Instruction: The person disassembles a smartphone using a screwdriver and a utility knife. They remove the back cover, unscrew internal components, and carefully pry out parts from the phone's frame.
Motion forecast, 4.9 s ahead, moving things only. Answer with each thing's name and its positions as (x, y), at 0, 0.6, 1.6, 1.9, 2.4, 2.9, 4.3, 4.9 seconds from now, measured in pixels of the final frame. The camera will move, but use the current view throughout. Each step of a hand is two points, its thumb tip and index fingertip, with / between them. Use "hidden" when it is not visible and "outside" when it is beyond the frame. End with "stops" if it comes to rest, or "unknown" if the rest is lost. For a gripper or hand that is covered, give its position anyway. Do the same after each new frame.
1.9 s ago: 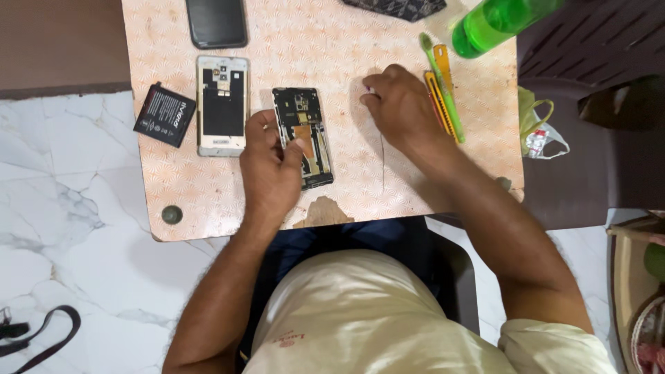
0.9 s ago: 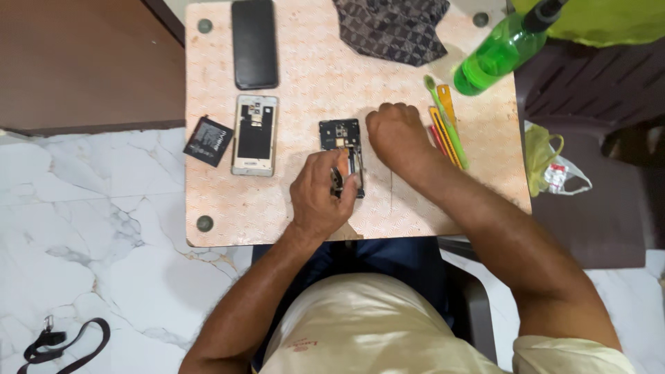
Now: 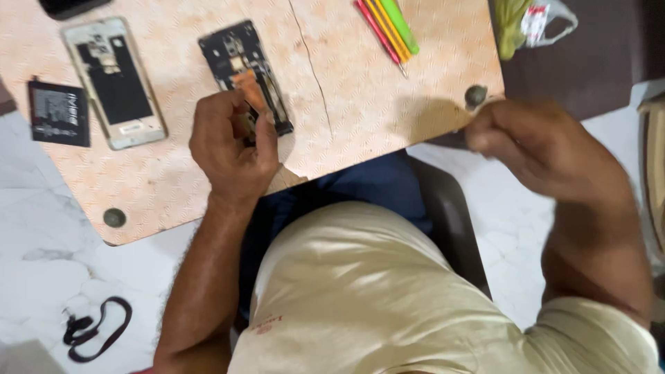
black opened smartphone frame: (246, 83) (205, 54) stops
left hand: (266, 111)/(246, 97) (343, 109)/(337, 101) (347, 113)/(341, 107) (355, 119)/(347, 112) (344, 115)/(334, 112) (364, 114)/(358, 104) (378, 109)/(366, 100) (376, 103)/(364, 96)
right hand: (467, 142)/(473, 134) (399, 129)/(396, 129) (447, 73)/(447, 71) (555, 59)/(555, 59) (483, 15)/(483, 9) (424, 121)/(427, 116) (379, 85)/(380, 90) (377, 93)/(378, 98)

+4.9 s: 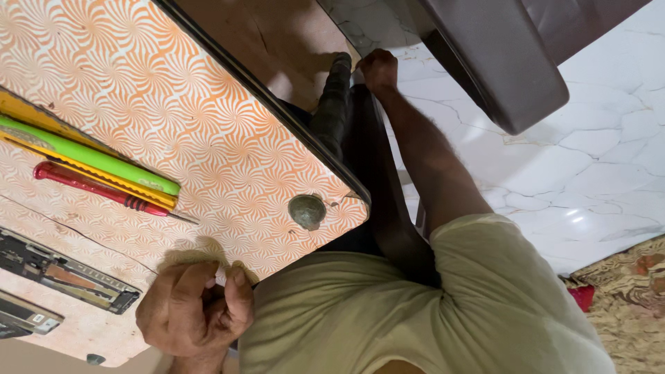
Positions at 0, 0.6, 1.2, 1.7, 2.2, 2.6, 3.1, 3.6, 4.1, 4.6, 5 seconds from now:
black opened smartphone frame: (62, 272) (62, 272) (62, 272) (62, 272) (62, 272) (62, 272) (62, 272) (62, 272) (62, 272) (73, 266) (96, 220)
left hand: (228, 262)/(211, 261) (228, 263)/(211, 264) (226, 262)/(209, 263) (234, 267)/(214, 269) (229, 269)/(214, 270) (229, 273)/(210, 274) (223, 274)/(199, 281) (164, 335)/(135, 344) outside (140, 363)/(101, 349) (157, 341)/(112, 330)
right hand: (350, 50)/(354, 55) (349, 57)/(354, 62) (340, 50)/(341, 60) (354, 64)/(352, 57) (353, 67)/(347, 54) (354, 62)/(348, 51) (363, 63)/(360, 44) (343, 135)/(343, 121) outside (90, 328)/(6, 338) (86, 295)/(4, 279)

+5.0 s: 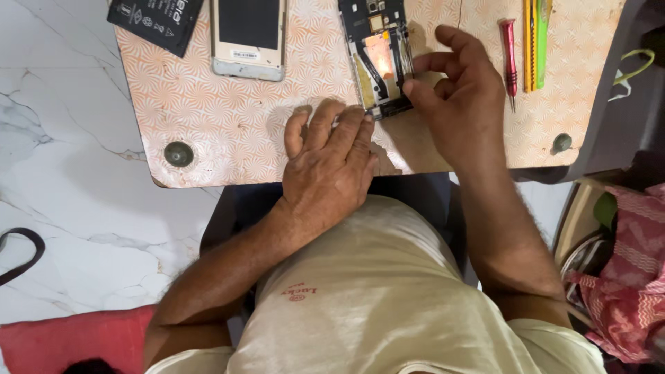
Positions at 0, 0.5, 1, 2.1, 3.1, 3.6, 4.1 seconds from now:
black opened smartphone frame: (378, 52) (385, 43) (461, 18) outside outside stops
left hand: (374, 159)/(368, 120) (374, 161)/(367, 118) (245, 118)/(235, 96) (190, 88)/(109, 37) (189, 75)/(128, 17) (222, 101)/(212, 71) (190, 94)/(182, 56)
right hand: (410, 83)/(438, 31) (410, 68)/(410, 65) (481, 44)/(482, 45) (470, 15)/outside (282, 40)/(274, 10) (313, 66)/(297, 49) (298, 97)/(289, 76)

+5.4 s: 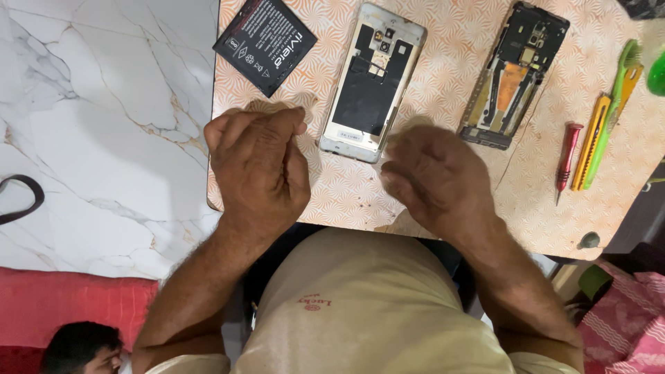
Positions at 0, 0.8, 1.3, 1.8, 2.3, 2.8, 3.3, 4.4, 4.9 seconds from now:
black opened smartphone frame: (513, 76) (536, 95) (492, 137) (492, 137) (492, 137) (492, 137) (492, 145) stops
yellow utility knife: (590, 142) (590, 142) (590, 142) (590, 142) (568, 152) (536, 194) (526, 202) (517, 199) (504, 200)
left hand: (289, 136)/(301, 112) (334, 163)/(335, 145) (479, 198)/(505, 183) (466, 195)/(483, 188) (492, 308)/(519, 298) (477, 224)/(502, 209) (457, 194)/(464, 184) (451, 200)/(469, 185) (450, 201)/(467, 185)
right hand: (383, 176)/(388, 147) (465, 136)/(486, 132) (514, 175)/(558, 159) (586, 177)/(596, 178) (583, 180)/(591, 173) (547, 211)/(545, 201) (541, 212)/(520, 210) (528, 216)/(513, 211) (517, 214)/(503, 215)

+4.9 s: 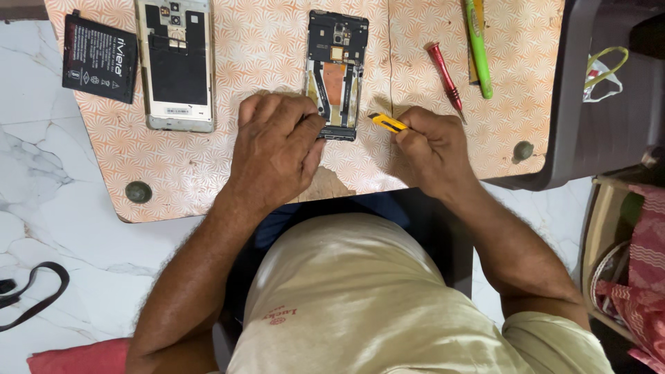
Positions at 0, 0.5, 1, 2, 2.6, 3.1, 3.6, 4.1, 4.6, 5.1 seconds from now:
black opened smartphone frame: (335, 76) (337, 77) (336, 80) (338, 102) (336, 107) (337, 107) (338, 109) (338, 110) (337, 111) (337, 104)
yellow utility knife: (401, 128) (399, 112) (411, 112) (400, 144) (394, 145) (392, 133) (389, 127) (385, 121) (383, 119) (409, 137)
left hand: (321, 145)/(321, 123) (321, 144)/(322, 122) (323, 140)/(324, 123) (313, 165)/(318, 140) (322, 173)/(323, 148) (319, 169)/(326, 151) (318, 171)/(327, 154) (320, 172)/(327, 152) (322, 173)/(325, 154) (323, 173)/(331, 144)
right hand: (405, 134)/(399, 142) (407, 123)/(396, 98) (391, 120)/(383, 114) (381, 160)/(376, 146) (376, 160)/(368, 149) (373, 150)/(367, 144) (371, 141)/(366, 142) (368, 137)/(363, 139) (368, 133)/(362, 136) (383, 138)/(380, 136)

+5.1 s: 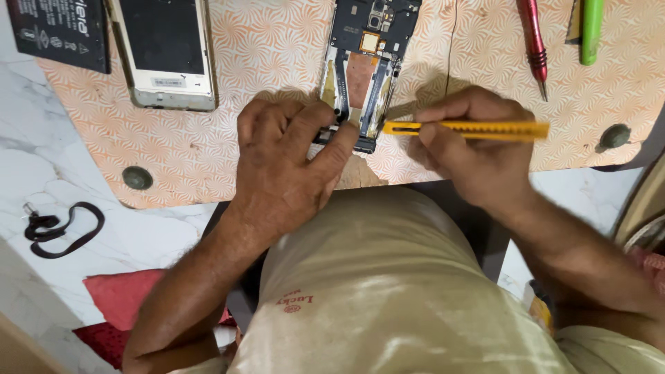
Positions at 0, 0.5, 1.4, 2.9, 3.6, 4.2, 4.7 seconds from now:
black opened smartphone frame: (366, 66) (367, 65) (406, 4) outside outside (272, 0) outside
yellow utility knife: (465, 130) (416, 125) (550, 94) (532, 98) (550, 150) (468, 267) (470, 248)
left hand: (341, 157)/(353, 125) (359, 92)/(308, 21) (344, 25)/(372, 2) (218, 35)/outside outside outside outside
right hand: (426, 118)/(422, 113) (385, 124)/(394, 99) (440, 98)/(498, 50) (418, 88)/(496, 31) (534, 150)/(522, 64) (426, 228)/(443, 213) (422, 214)/(439, 198)

